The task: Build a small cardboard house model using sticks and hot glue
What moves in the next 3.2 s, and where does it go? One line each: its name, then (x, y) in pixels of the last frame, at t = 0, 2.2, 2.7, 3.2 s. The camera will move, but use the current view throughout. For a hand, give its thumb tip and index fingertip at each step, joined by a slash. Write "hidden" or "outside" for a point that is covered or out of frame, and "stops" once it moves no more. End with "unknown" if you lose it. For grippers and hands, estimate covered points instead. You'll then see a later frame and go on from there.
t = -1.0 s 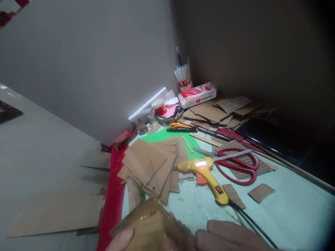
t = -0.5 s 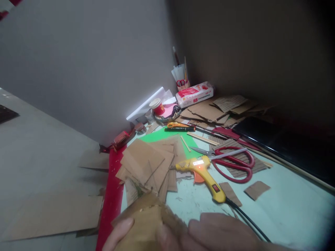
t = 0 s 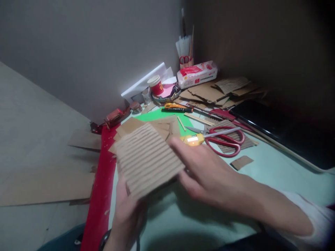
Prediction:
cardboard house model: (149, 160) (131, 196) (125, 183) (132, 196)
right hand: (178, 166)/(170, 163) (158, 167)/(173, 171) (152, 178)/(165, 174) (164, 196)/(161, 191)

